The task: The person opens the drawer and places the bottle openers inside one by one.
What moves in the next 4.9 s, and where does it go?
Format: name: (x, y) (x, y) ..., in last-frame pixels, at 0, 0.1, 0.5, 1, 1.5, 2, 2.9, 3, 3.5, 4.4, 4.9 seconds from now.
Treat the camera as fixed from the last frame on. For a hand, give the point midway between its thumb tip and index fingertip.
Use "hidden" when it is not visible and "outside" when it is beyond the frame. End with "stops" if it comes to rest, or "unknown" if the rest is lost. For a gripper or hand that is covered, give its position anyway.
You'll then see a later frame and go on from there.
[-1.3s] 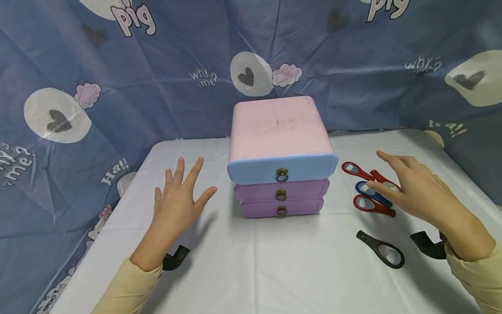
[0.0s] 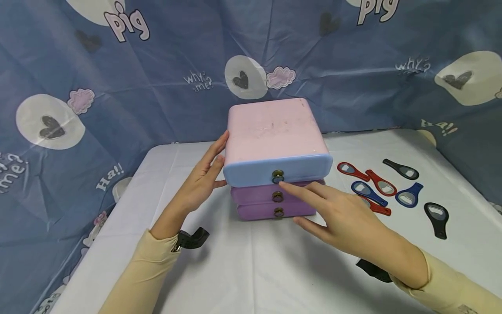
light blue drawer with ring pull: (278, 170) (278, 170) (278, 170) (278, 170) (278, 170) (278, 173) (282, 200) (282, 202) (282, 206) stops
right hand: (283, 205) (280, 205) (274, 201) (276, 204) (273, 201) (277, 195) (283, 232) (282, 235) (282, 250) (331, 265) (368, 212)

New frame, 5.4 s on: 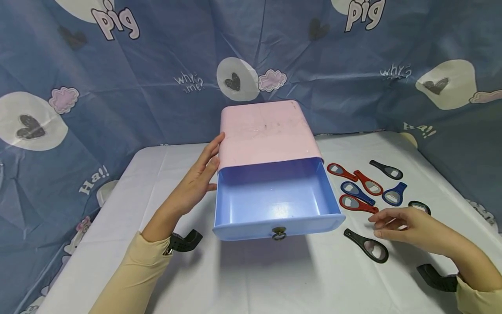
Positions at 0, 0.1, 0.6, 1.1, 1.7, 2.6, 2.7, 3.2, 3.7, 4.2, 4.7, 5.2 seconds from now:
black bottle opener: (369, 246) (369, 246) (369, 246) (369, 246) (368, 247) (373, 249) (376, 249) (390, 220) (383, 190) (340, 161) (298, 169) (278, 188)
right hand: (368, 229) (368, 233) (368, 241) (366, 244) (365, 244) (364, 243) (368, 243) (385, 214) (381, 183) (342, 155) (295, 162) (273, 182)

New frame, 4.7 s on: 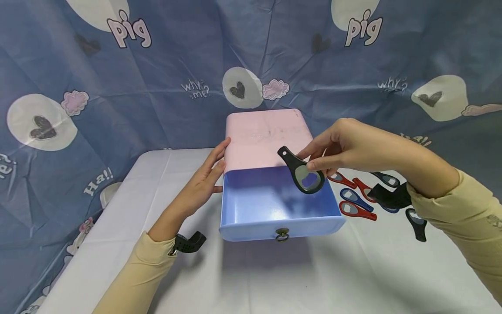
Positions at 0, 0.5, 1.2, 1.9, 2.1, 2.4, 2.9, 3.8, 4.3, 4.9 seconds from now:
black bottle opener: (302, 171) (284, 188) (273, 199) (272, 202) (272, 202) (270, 207) stops
right hand: (298, 165) (277, 184) (267, 195) (264, 198) (264, 198) (266, 198) (271, 189) (334, 153) (370, 155) (409, 176)

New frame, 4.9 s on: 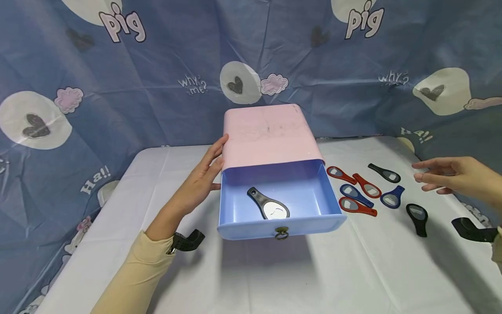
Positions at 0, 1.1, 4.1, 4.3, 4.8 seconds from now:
black bottle opener: (418, 218) (417, 215) (413, 175) (405, 167) hidden
right hand: (410, 172) (415, 208) (420, 166) (413, 156) (380, 141)

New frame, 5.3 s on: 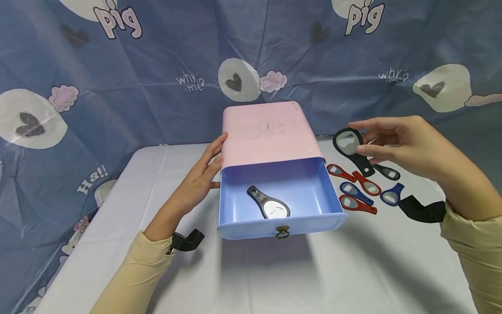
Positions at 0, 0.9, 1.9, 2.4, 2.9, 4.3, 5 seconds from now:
black bottle opener: (352, 149) (322, 155) (300, 175) (304, 186) (299, 193) (293, 198) (293, 198)
right hand: (348, 140) (317, 147) (292, 168) (293, 180) (289, 186) (303, 198) (288, 259)

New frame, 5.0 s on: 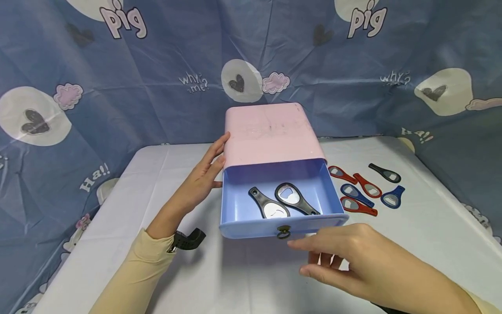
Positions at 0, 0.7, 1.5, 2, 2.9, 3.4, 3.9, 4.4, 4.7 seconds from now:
light blue drawer with ring pull: (282, 206) (282, 206) (283, 203) (280, 195) (277, 184) (275, 175) stops
right hand: (290, 258) (281, 263) (286, 246) (280, 229) (275, 209) (273, 196) stops

